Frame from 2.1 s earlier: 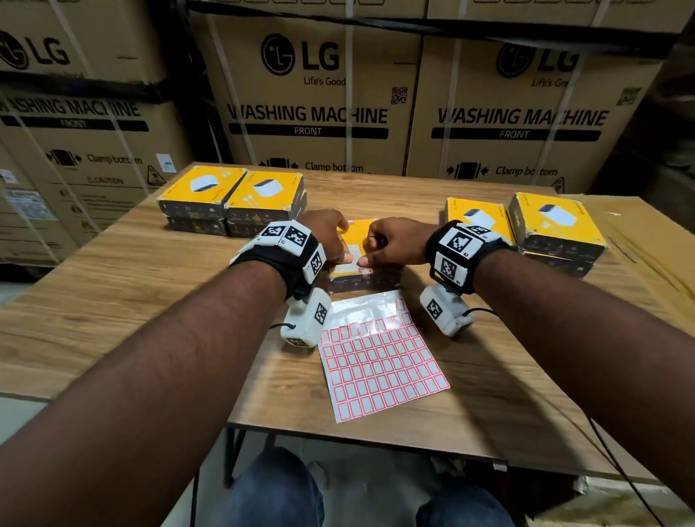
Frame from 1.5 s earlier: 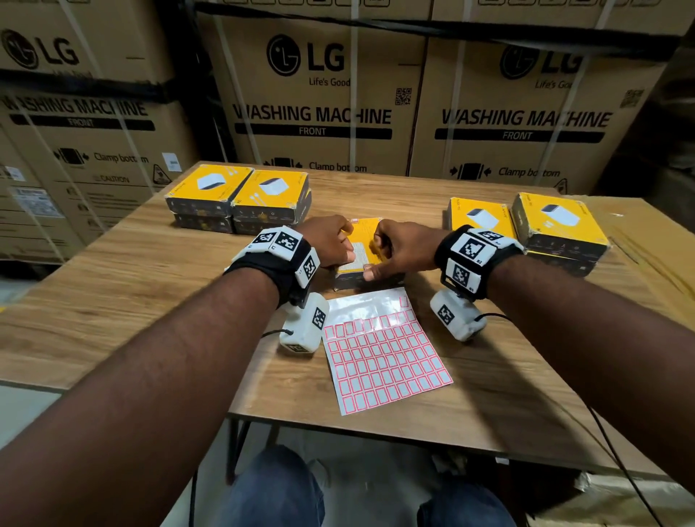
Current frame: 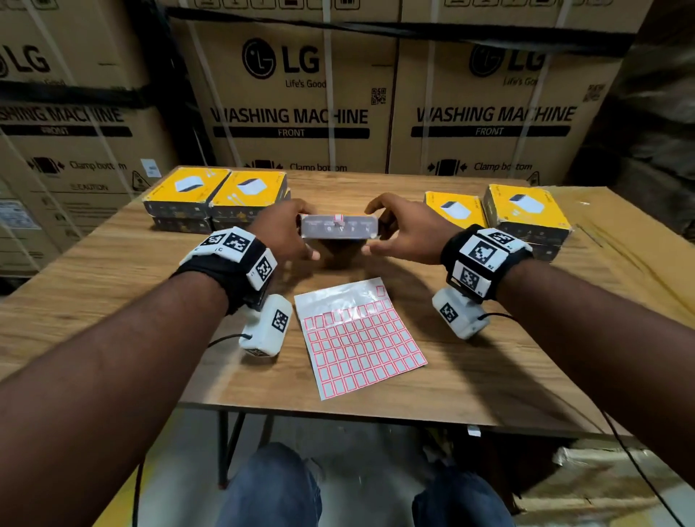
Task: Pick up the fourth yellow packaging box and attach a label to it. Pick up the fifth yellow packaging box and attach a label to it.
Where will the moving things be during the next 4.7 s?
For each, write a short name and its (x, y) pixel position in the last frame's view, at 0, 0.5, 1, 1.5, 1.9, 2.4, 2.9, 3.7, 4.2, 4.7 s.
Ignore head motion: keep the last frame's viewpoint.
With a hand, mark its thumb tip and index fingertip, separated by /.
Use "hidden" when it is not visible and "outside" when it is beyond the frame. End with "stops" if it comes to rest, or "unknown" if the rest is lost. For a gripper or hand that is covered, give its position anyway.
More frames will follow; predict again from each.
yellow packaging box: (339, 226) (373, 196) (414, 185) (450, 188) (453, 195) (456, 199) (456, 202) (455, 203) (463, 205) (463, 205)
left hand: (317, 257)/(311, 211) (367, 199)/(349, 183) (392, 193)/(387, 193) (434, 196)/(429, 198) (438, 195)/(434, 207) (445, 204)/(436, 217) (438, 218)/(437, 215) (427, 225)/(438, 223) (294, 201)/(278, 187) (239, 219)/(221, 194)
right hand: (364, 250)/(369, 212) (401, 171)/(398, 184) (416, 229)/(440, 176) (474, 211)/(479, 197) (482, 213)/(482, 206) (482, 217)/(481, 204) (477, 222)/(484, 208) (465, 218)/(485, 209) (318, 214)/(330, 193) (263, 233)/(273, 194)

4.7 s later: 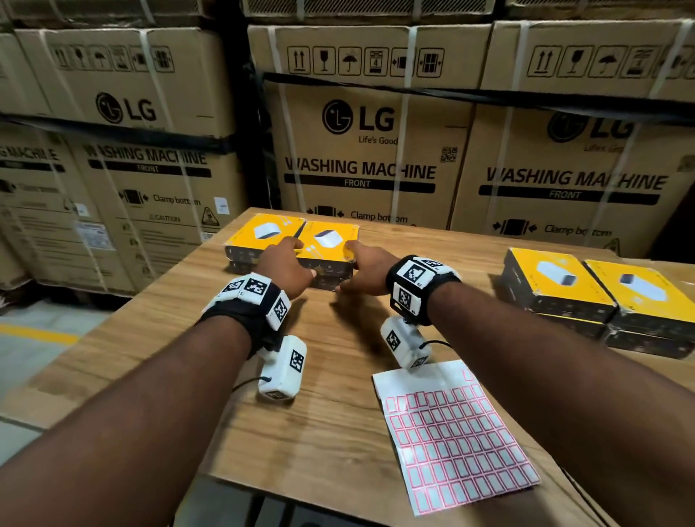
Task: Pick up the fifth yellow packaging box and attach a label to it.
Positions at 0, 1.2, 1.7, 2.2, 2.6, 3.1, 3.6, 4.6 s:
yellow packaging box: (327, 244) (423, 296) (429, 321) (485, 338) (547, 343) stops
sheet of red-bordered labels: (452, 431) (452, 431) (452, 431) (452, 431) (452, 431) (448, 419) (456, 411) (452, 404)
small red-bordered label: hidden (468, 373) (468, 373) (468, 373) (468, 361) (469, 344) stops
left hand: (314, 271)/(298, 244) (400, 280)/(371, 249) (389, 307)/(356, 276) (421, 329)/(421, 326) (450, 366)/(429, 361) (465, 337)/(464, 335) (461, 330)/(439, 304) (458, 331)/(457, 306)
right hand: (338, 288)/(348, 248) (435, 259)/(432, 263) (433, 285)/(444, 291) (452, 309)/(461, 306) (462, 367)/(474, 354) (477, 340)/(481, 335) (465, 354)/(463, 331) (468, 344)/(474, 336)

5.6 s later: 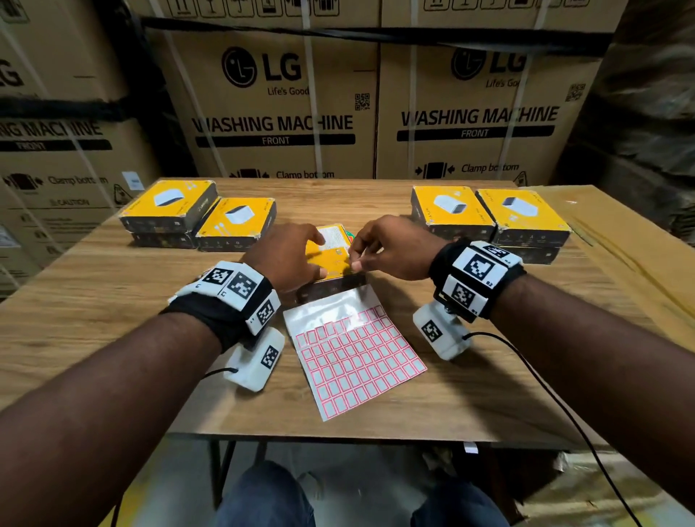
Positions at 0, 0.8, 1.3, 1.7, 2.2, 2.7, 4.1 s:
yellow packaging box: (330, 256) (288, 265) (283, 264) (305, 260) (296, 264) (273, 271) (268, 265)
small red-bordered label: (355, 261) (325, 280) (327, 280) (332, 280) (314, 278) stops
left hand: (327, 268)/(323, 243) (307, 270)/(312, 243) (310, 270)/(313, 243) (312, 300)/(303, 266) (287, 298)/(303, 248) stops
right hand: (352, 266)/(353, 264) (331, 276)/(322, 275) (332, 276)/(321, 276) (344, 283)/(337, 258) (327, 272)/(318, 266) (315, 276)/(314, 277) (312, 277)/(318, 275)

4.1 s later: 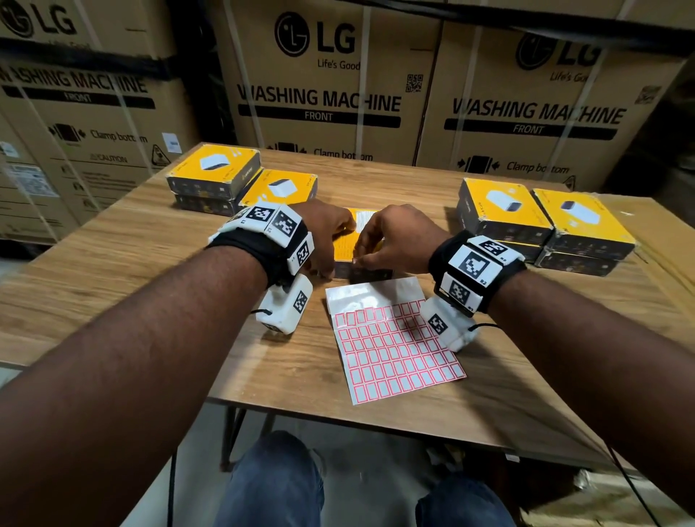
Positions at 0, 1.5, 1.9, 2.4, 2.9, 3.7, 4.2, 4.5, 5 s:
yellow packaging box: (350, 240) (353, 240) (356, 239) (360, 239) (354, 242) (351, 243) (356, 233) (351, 198) (365, 192)
small red-bordered label: (356, 261) (357, 261) hidden hidden hidden hidden hidden hidden (363, 204)
left hand: (331, 274)/(348, 224) (337, 273)/(347, 226) (367, 263)/(346, 228) (361, 261)/(349, 227) (336, 246)/(348, 227) (332, 234)/(350, 226) (350, 250)/(329, 219) (351, 222)/(331, 190) (359, 191)/(339, 186)
right hand: (356, 260)/(361, 258) (355, 266)/(373, 248) (369, 267)/(374, 247) (357, 266)/(373, 245) (345, 255)/(370, 243) (354, 269)/(364, 243) (368, 261)/(375, 222) (356, 213)/(364, 199) (372, 217)/(373, 192)

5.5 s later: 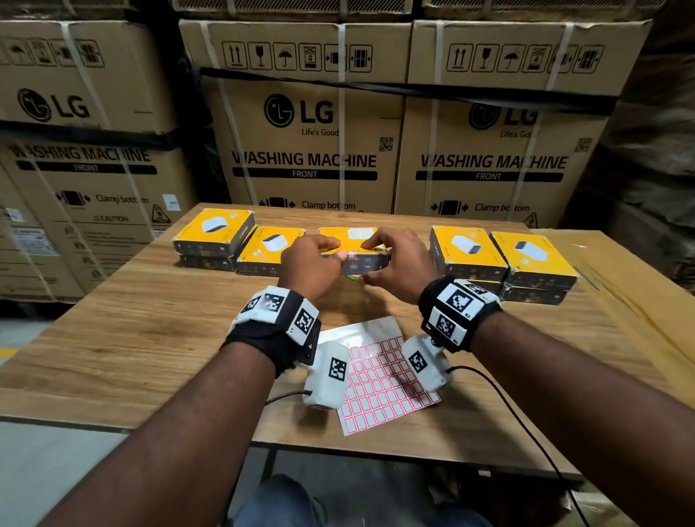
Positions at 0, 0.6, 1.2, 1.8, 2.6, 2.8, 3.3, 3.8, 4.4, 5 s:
yellow packaging box: (353, 247) (348, 242) (343, 267) (348, 256) (346, 285) (352, 283) (345, 283) stops
small red-bordered label: hidden hidden hidden hidden hidden hidden hidden hidden (333, 341) (370, 297)
left hand: (343, 246)/(338, 240) (323, 249)/(320, 232) (319, 254)/(314, 262) (325, 254)/(321, 260) (341, 298)/(323, 311) (344, 289)/(339, 293) (326, 334)/(317, 346) (315, 326)/(332, 328) (327, 330)/(340, 336) (322, 312)/(311, 294)
right hand: (362, 279)/(365, 249) (365, 276)/(365, 250) (377, 271)/(382, 247) (369, 285)/(386, 242) (372, 301)/(366, 280) (373, 297)/(373, 286) (347, 352)/(340, 342) (330, 347)/(324, 331) (334, 341)/(338, 336) (366, 296)/(372, 295)

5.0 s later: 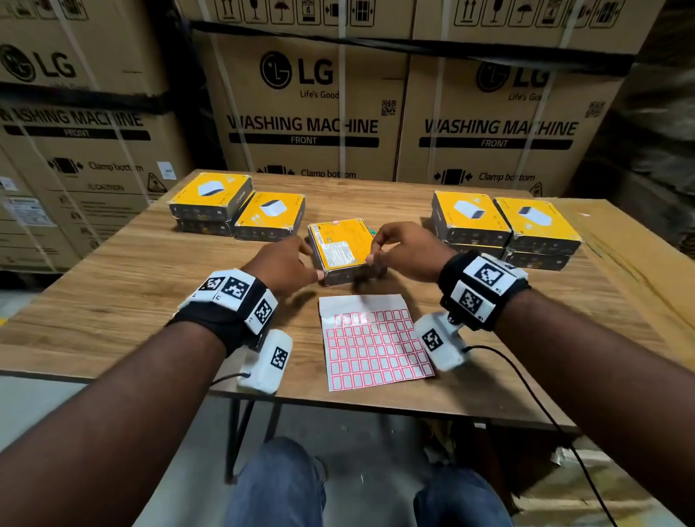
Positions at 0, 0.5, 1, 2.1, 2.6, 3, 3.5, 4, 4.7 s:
small red-bordered label: (370, 259) (359, 246) (348, 236) (334, 229) (333, 233) (329, 234) (331, 235) (332, 230) hidden
left hand: (322, 274)/(311, 256) (344, 268)/(324, 227) (332, 220)/(334, 221) (322, 221)/(325, 223) (324, 224)/(326, 227) (319, 228)/(322, 231) (321, 231)/(323, 233) (322, 227)/(319, 229) (340, 228)/(333, 246)
right hand: (366, 258)/(372, 256) (359, 247)/(362, 241) (354, 230)/(354, 227) (336, 217)/(335, 214) (334, 224)/(337, 218) (331, 232)/(332, 222) (336, 235)/(337, 234) (338, 250)/(335, 226) (347, 261)/(341, 228)

